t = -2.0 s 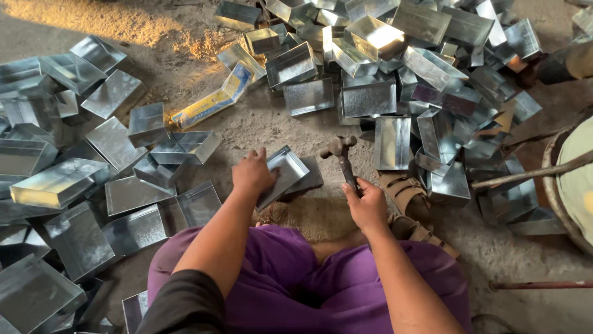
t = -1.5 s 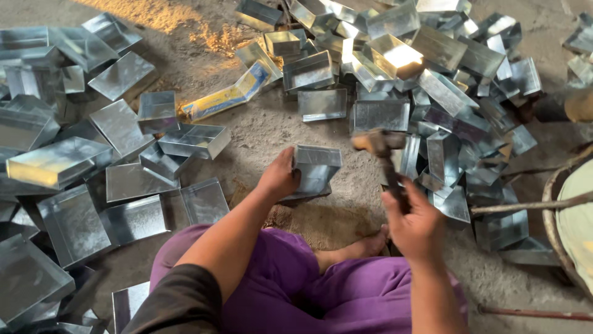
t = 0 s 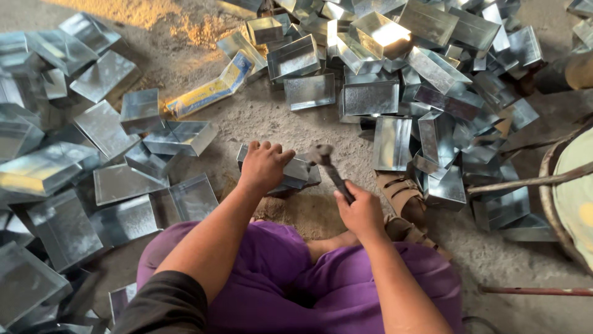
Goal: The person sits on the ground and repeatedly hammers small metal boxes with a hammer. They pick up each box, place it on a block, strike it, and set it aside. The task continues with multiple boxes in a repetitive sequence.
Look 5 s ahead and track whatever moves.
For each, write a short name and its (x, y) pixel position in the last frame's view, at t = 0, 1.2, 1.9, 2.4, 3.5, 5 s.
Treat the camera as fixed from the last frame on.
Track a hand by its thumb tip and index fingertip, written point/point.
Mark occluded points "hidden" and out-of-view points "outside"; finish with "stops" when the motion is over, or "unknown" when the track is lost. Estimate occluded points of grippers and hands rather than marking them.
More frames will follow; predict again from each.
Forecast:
ball-peen hammer: (332, 173) (359, 150) (362, 160) (369, 158) (344, 157) (341, 160)
small open metal box: (276, 166) (300, 165) (271, 165) (288, 157) (285, 148) (267, 162)
left hand: (279, 162)/(292, 154) (279, 162)/(283, 144) (275, 163)/(267, 140) (285, 187)/(275, 130) (286, 178)/(265, 134) (267, 189)/(262, 141)
right hand: (335, 191)/(341, 185) (353, 178)/(359, 171) (360, 184)/(364, 176) (364, 183)/(372, 180) (343, 185)/(348, 178) (342, 183)/(345, 177)

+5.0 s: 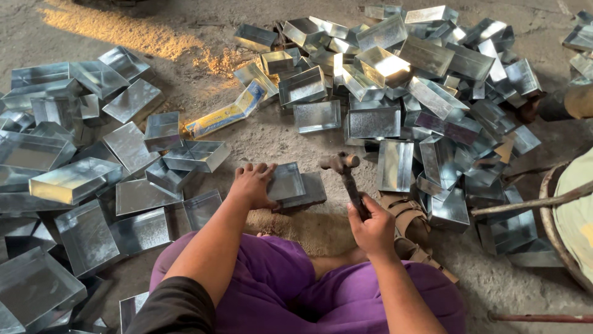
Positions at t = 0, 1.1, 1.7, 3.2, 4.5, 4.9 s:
ball-peen hammer: (349, 183) (347, 196) (348, 196) (310, 162) (344, 180) (332, 180)
small open metal box: (278, 183) (298, 188) (293, 183) (303, 181) (275, 187) (280, 183)
left hand: (277, 210)/(274, 163) (284, 197)/(290, 161) (288, 182)/(295, 167) (287, 177)/(288, 167) (272, 172)/(277, 167) (278, 210)/(281, 160)
right hand: (350, 206)/(353, 200) (352, 215)/(357, 210) (352, 213)/(356, 212) (317, 184)/(322, 164) (345, 205)/(353, 194) (337, 202)/(343, 191)

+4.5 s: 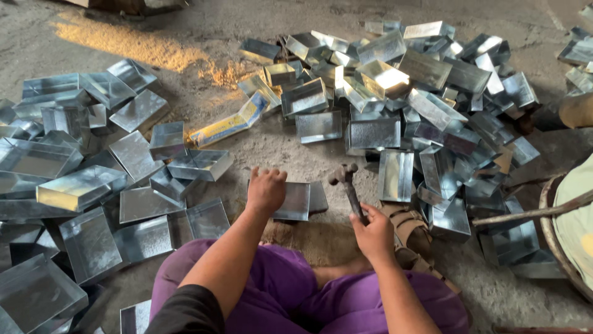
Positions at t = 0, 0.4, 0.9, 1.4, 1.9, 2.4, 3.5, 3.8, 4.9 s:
ball-peen hammer: (350, 191) (339, 192) (329, 194) (327, 208) (326, 190) (337, 194) (342, 197) (337, 215) (323, 216)
small open metal box: (282, 199) (287, 195) (287, 197) (279, 193) (283, 197) (274, 189) (283, 201) (279, 180) (467, 104)
left hand: (278, 184)/(283, 179) (285, 222)/(287, 173) (282, 223)/(289, 176) (276, 221)/(282, 172) (278, 225)/(285, 177) (274, 219)/(271, 169) (285, 197)/(270, 187) (280, 208)/(266, 160) (480, 103)/(530, 46)
right hand: (352, 216)/(359, 206) (344, 214)/(350, 202) (336, 211)/(343, 201) (338, 225)/(343, 215) (331, 207)/(339, 198) (341, 218)/(347, 214) (344, 219)/(352, 208) (335, 224)/(338, 217) (318, 230)/(323, 218)

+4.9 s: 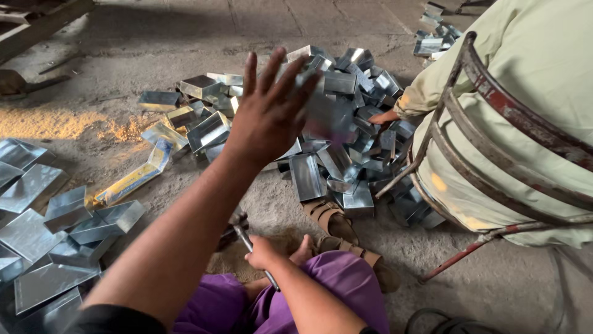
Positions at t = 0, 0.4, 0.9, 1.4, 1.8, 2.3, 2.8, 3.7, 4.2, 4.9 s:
ball-peen hammer: (248, 241) (248, 244) (255, 228) (252, 224) (250, 226) (250, 230) (248, 243) (231, 235) (235, 226) (262, 204)
small open metal box: (326, 116) hidden hidden hidden hidden hidden hidden (369, 138) stops
small open metal box: outside outside outside outside outside (4, 261) (154, 234) (162, 232) (167, 229) (170, 219)
left hand: (312, 114)/(323, 69) (172, 259)/(162, 234) outside outside outside (96, 259)/(38, 216) (192, 245)/(197, 204) (184, 264)/(177, 211) (185, 266)/(178, 212) (190, 225)/(197, 214)
right hand: (245, 257)/(250, 243) (245, 261)/(252, 233) (250, 247)/(253, 218) (252, 251)/(258, 222) (250, 253)/(258, 223) (247, 251)/(257, 221) (245, 250)/(246, 236) (236, 240)/(234, 231) (238, 236)/(240, 227) (260, 219)/(266, 212)

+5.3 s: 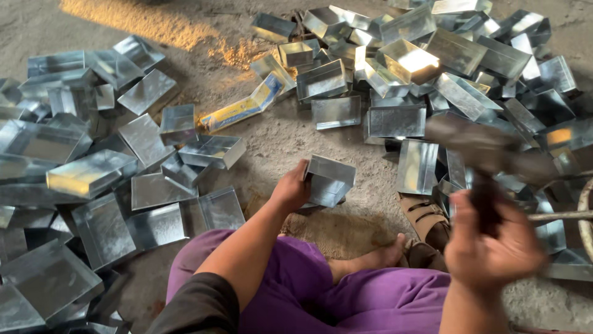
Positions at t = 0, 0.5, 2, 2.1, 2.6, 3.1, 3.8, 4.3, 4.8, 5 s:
ball-peen hammer: (484, 181) (347, 156) (377, 185) (376, 185) (353, 201) (380, 186) (372, 185) (407, 174) (479, 178) (351, 158)
small open metal box: (327, 181) (323, 183) (306, 186) (304, 181) (304, 178) (308, 191) (295, 183) (291, 179) (324, 185) (325, 186)
left hand: (309, 178)/(309, 167) (302, 178)/(306, 164) (304, 167)/(308, 162) (305, 177)/(303, 160) (310, 183)/(302, 155) (292, 201)/(294, 158) (299, 181)/(304, 168) (296, 173)/(301, 169) (307, 176)/(308, 169) (309, 178)/(309, 170)
right hand: (461, 196)/(473, 190) (352, 174)/(357, 160) (376, 204)/(384, 194) (376, 202)/(384, 192) (358, 209)/(364, 202) (377, 199)/(384, 193) (371, 199)/(378, 190) (400, 195)/(408, 188) (451, 210)/(469, 203) (350, 175)/(355, 167)

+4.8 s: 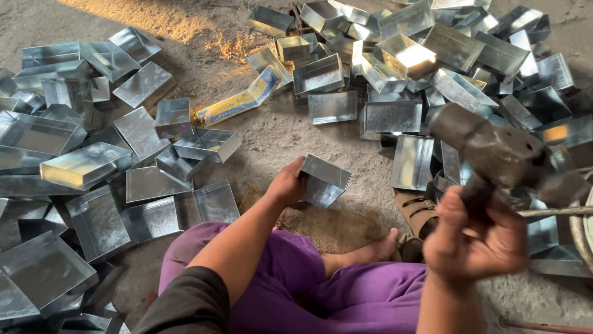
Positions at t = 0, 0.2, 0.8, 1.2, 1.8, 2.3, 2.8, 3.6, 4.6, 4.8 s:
ball-peen hammer: (484, 176) (351, 153) (445, 175) (367, 183) (380, 178) (361, 190) (462, 212) (365, 181) (373, 174) (409, 163)
small open metal box: (322, 181) (323, 182) (297, 177) (297, 175) (304, 176) (302, 175) (285, 184) (302, 176) (300, 165) (316, 172)
left hand: (305, 172)/(306, 164) (307, 173)/(308, 166) (305, 173)/(312, 170) (305, 174)/(311, 169) (309, 193)/(297, 152) (296, 203)/(297, 150) (290, 176)/(275, 165) (293, 203)/(297, 153) (312, 195)/(294, 149) (311, 201)/(299, 156)
right hand: (453, 209)/(472, 202) (349, 170)/(355, 162) (420, 197)/(430, 194) (368, 201)/(376, 190) (379, 196)/(387, 184) (363, 196)/(370, 185) (409, 200)/(403, 194) (364, 191)/(369, 181) (374, 193)/(380, 181) (406, 190)/(415, 178)

